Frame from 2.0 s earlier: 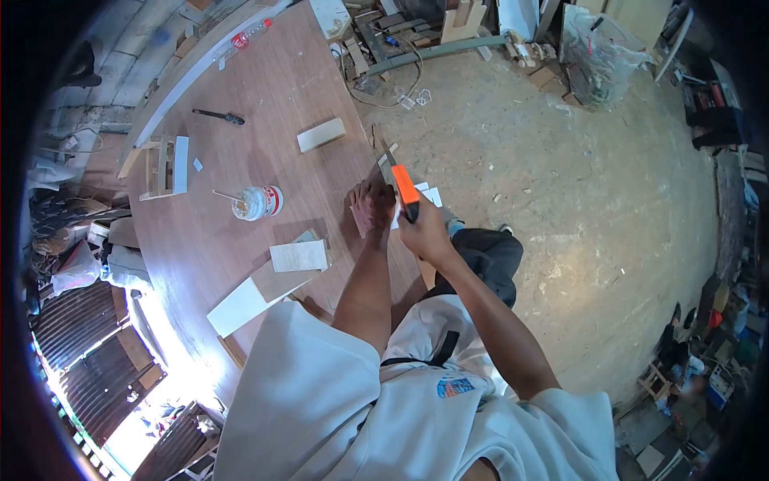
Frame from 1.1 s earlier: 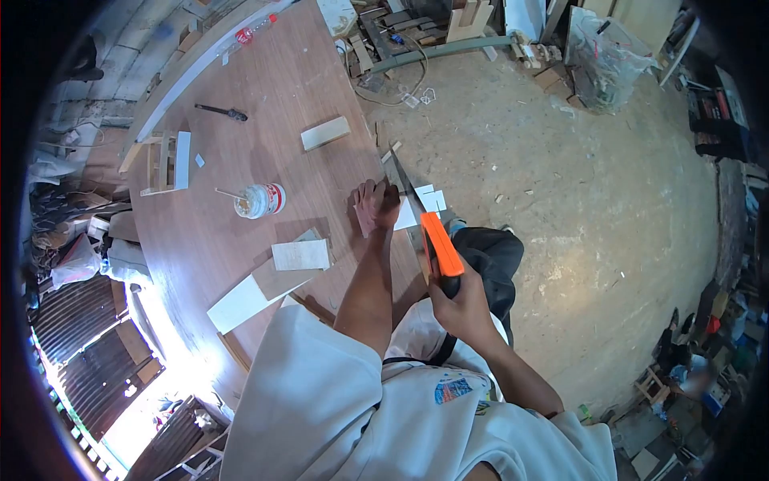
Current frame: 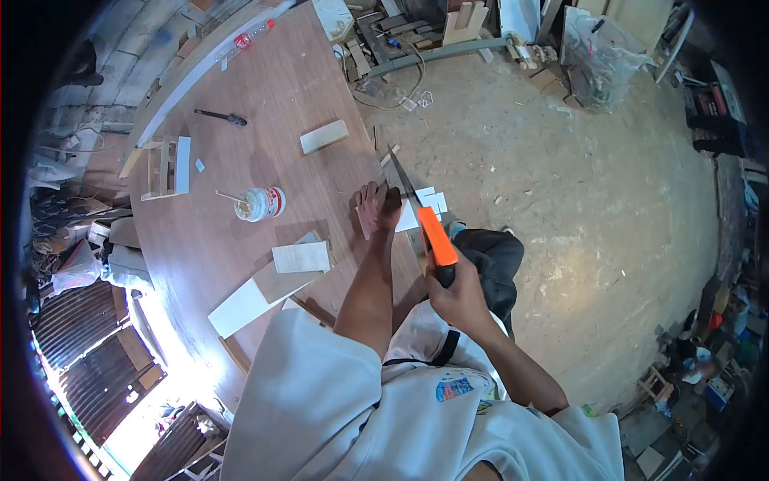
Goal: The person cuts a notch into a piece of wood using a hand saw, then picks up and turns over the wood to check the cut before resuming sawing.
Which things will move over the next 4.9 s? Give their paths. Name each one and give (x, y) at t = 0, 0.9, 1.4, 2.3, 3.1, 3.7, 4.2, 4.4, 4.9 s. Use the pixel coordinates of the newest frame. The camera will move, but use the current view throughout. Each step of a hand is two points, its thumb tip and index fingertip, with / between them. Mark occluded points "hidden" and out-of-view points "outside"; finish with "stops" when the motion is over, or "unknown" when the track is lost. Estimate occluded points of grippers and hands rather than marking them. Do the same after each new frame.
hand saw with orange and black handle: (428, 219) (427, 220) (428, 222) (411, 186) (417, 193) (422, 177) (409, 171) (421, 184) (448, 234)
right hand: (426, 262)/(428, 248) (426, 274)/(429, 254) (431, 270)/(432, 260) (411, 222)/(415, 214) (419, 231)/(418, 219) (412, 187)/(416, 187) (405, 182)/(406, 184) (418, 215)/(419, 213) (452, 287)/(451, 277)

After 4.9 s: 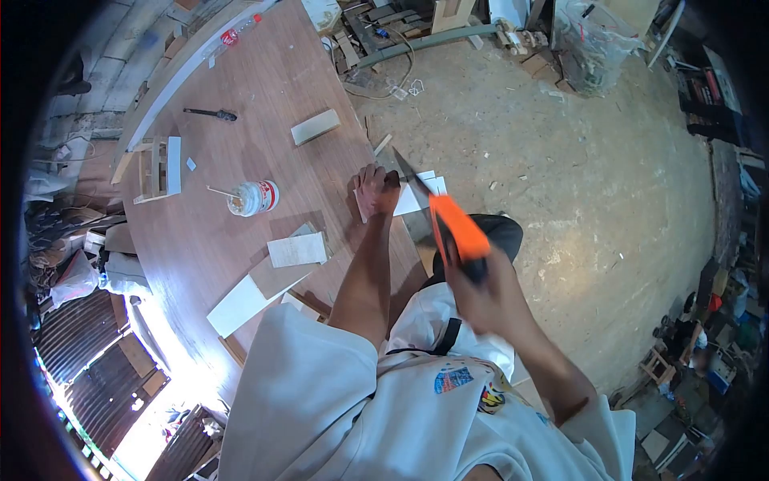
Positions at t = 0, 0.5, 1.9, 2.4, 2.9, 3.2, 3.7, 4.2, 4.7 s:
hand saw with orange and black handle: (447, 216) (425, 172) (434, 217) (576, 209) (576, 249) (558, 269) (532, 280) (507, 279) (511, 281)
notched pale wooden board: (405, 198) (404, 203) (399, 183) (403, 181) (429, 183) (478, 174) (481, 166) (493, 219) (490, 227)
left hand: (389, 174)/(386, 177) (394, 179)/(392, 182) (377, 166)/(371, 166) (409, 200)/(392, 172) (418, 185)/(441, 167) (473, 210)/(465, 147) (502, 228)/(481, 141) (480, 285)/(490, 163) (477, 296)/(490, 180)
right hand: (453, 271)/(452, 260) (421, 199)/(424, 195) (413, 265)/(426, 269) (539, 238)/(548, 251) (548, 263)/(555, 269) (535, 281)/(541, 281) (516, 294)/(520, 294) (505, 296)/(505, 293) (505, 298)/(507, 292)

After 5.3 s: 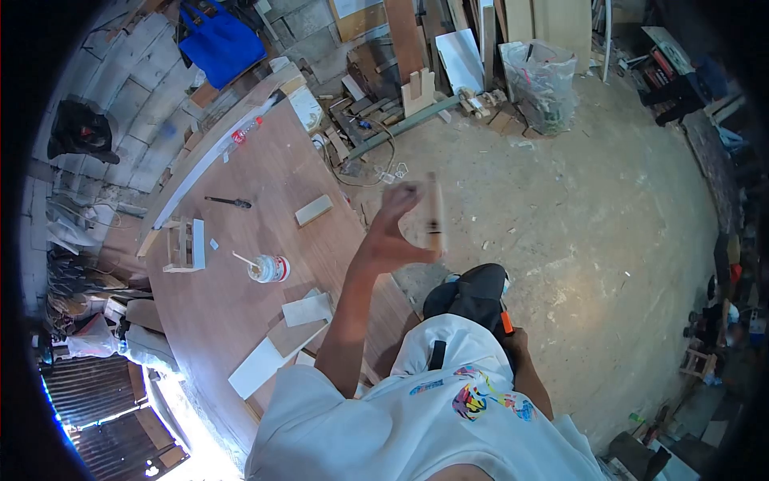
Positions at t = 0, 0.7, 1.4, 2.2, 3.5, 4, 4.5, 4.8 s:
hand saw with orange and black handle: (506, 319) (504, 320) (504, 321) (520, 286) (387, 260) (378, 252) (376, 244) (381, 254)
notched pale wooden board: (434, 216) (433, 214) (425, 217) (384, 269) stops
left hand: (439, 252)/(433, 189) (421, 243)/(430, 189) (414, 247)/(415, 195) (389, 287)/(376, 257) (367, 248)/(366, 252) (365, 250)/(363, 252) (365, 251)/(362, 253) (371, 254)/(365, 251)
right hand: (505, 338)/(507, 333) (504, 338)/(506, 332) (503, 339)/(506, 334) (508, 302)/(515, 306) (399, 301)/(397, 290) (381, 288)/(383, 277) (385, 274)/(387, 267) (386, 289)/(388, 282)

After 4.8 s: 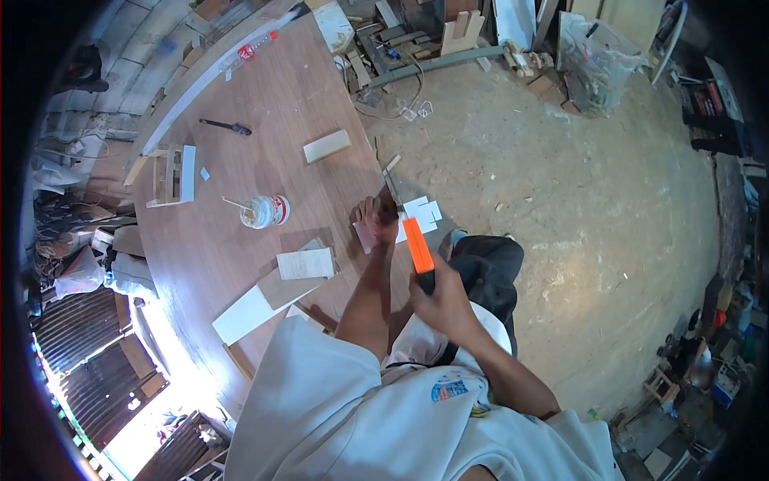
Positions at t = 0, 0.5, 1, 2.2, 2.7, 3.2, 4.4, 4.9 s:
hand saw with orange and black handle: (413, 231) (407, 211) (408, 212) (402, 202) (415, 222) (426, 236) (425, 242) (416, 214)
right hand: (414, 276)/(417, 267) (412, 251)/(413, 242) (414, 260)/(416, 251) (408, 245)/(411, 235) (419, 266)/(420, 257) (427, 284)/(424, 268) (422, 272)/(424, 259) (415, 250)/(417, 242)

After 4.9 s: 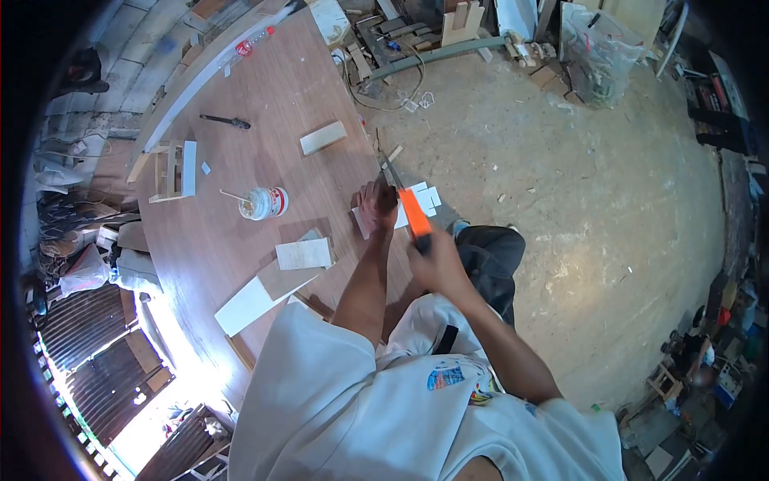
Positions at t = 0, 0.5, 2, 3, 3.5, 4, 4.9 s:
hand saw with orange and black handle: (408, 202) (395, 179) (417, 225) (396, 184) (403, 193) (413, 230) (416, 226)
right hand: (408, 238)/(410, 231) (396, 210)/(400, 204) (413, 261)/(416, 248) (401, 225)/(404, 216) (403, 233)/(405, 220) (415, 274)/(415, 261) (413, 256)/(413, 243)

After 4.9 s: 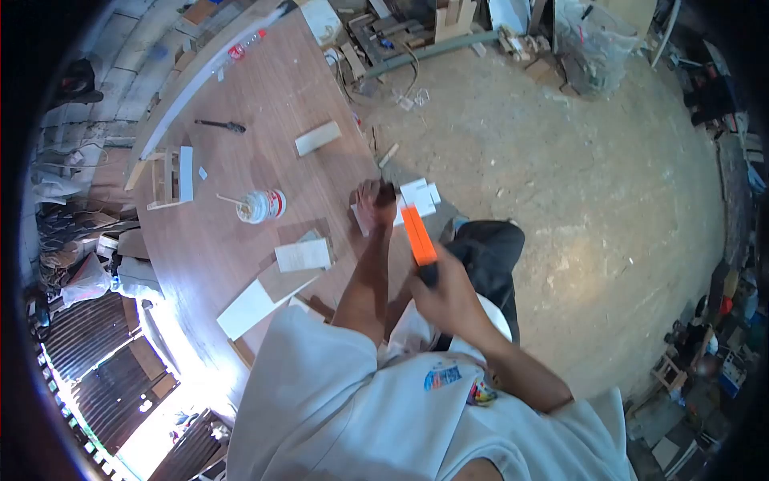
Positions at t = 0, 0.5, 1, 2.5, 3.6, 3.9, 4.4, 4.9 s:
hand saw with orange and black handle: (413, 224) (420, 220) (416, 205) (403, 190) (412, 203) (400, 164) (395, 163) (406, 200)
right hand: (411, 253)/(411, 241) (417, 264)/(418, 252) (418, 244)/(418, 232) (407, 230)/(409, 220) (411, 246)/(411, 234) (394, 183)/(397, 182) (374, 144)/(380, 147) (402, 238)/(407, 235)

